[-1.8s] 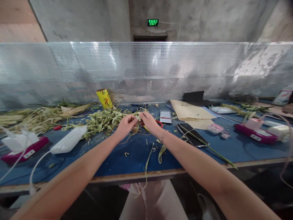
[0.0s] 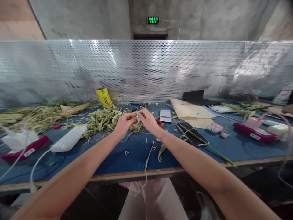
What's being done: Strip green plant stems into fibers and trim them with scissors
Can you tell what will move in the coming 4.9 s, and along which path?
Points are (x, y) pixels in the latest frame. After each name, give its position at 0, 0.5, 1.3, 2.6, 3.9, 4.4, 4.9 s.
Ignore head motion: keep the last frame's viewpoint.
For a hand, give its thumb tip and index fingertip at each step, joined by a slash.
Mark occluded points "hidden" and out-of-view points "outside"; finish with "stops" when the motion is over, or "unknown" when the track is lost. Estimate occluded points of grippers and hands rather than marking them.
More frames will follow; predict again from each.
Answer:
left hand: (138, 118)/(137, 117) (135, 118)/(134, 120) (130, 116)/(130, 117) (130, 115)/(131, 117) (130, 114)/(130, 116) (131, 113)/(130, 115) (129, 111)/(128, 115)
right hand: (138, 114)/(139, 117) (138, 114)/(138, 116) (133, 118)/(134, 119) (134, 116)/(133, 116) (136, 115)/(137, 117) (138, 112)/(140, 114) (136, 113)/(139, 115)

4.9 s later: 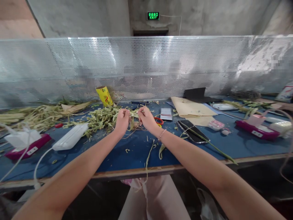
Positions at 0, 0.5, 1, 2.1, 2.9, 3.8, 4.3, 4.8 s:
left hand: (129, 109)/(128, 113) (130, 109)/(131, 114) (132, 111)/(132, 118) (131, 111)/(129, 118) (136, 111)/(134, 116) (142, 118)/(138, 120) (135, 111)/(134, 119) (132, 111)/(131, 118)
right hand: (137, 112)/(139, 113) (137, 112)/(139, 117) (134, 114)/(139, 118) (132, 117)/(138, 122) (138, 111)/(141, 116) (141, 108)/(144, 113) (138, 110)/(140, 114) (136, 112)/(138, 116)

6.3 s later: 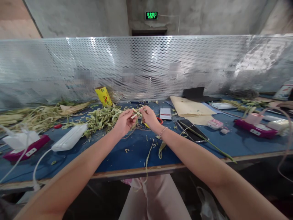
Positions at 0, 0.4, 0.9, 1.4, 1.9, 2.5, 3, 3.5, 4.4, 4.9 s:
right hand: (139, 109)/(140, 111) (139, 109)/(141, 111) (139, 111)/(140, 113) (138, 111)/(140, 113) (138, 116)/(135, 114) (139, 115)/(135, 116) (134, 116)/(135, 117) (137, 113)/(138, 114) (138, 113)/(140, 113) (139, 111)/(140, 111)

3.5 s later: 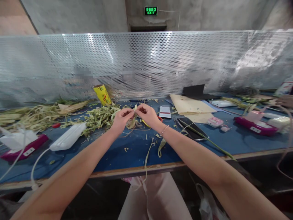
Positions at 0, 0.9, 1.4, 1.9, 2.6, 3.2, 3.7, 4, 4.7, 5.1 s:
right hand: (136, 112)/(137, 113) (137, 111)/(139, 112) (138, 109)/(139, 110) (136, 112)/(135, 113) (135, 114)/(138, 113) (135, 114)/(135, 112) (134, 111)/(132, 113) (134, 110)/(136, 113) (132, 116)/(136, 117) (135, 114)/(139, 115)

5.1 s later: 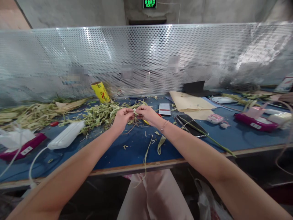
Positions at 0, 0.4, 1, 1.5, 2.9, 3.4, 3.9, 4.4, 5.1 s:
right hand: (134, 111)/(138, 113) (133, 112)/(138, 110) (133, 110)/(139, 109) (132, 113)/(137, 112) (133, 112)/(135, 110) (133, 109)/(135, 108) stops

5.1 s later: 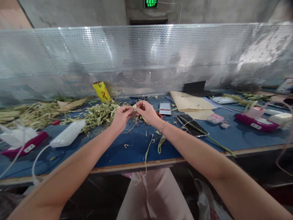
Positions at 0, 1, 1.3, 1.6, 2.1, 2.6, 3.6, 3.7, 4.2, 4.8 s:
pale green plant strip: (135, 107) (134, 108) (135, 108) (135, 109) stops

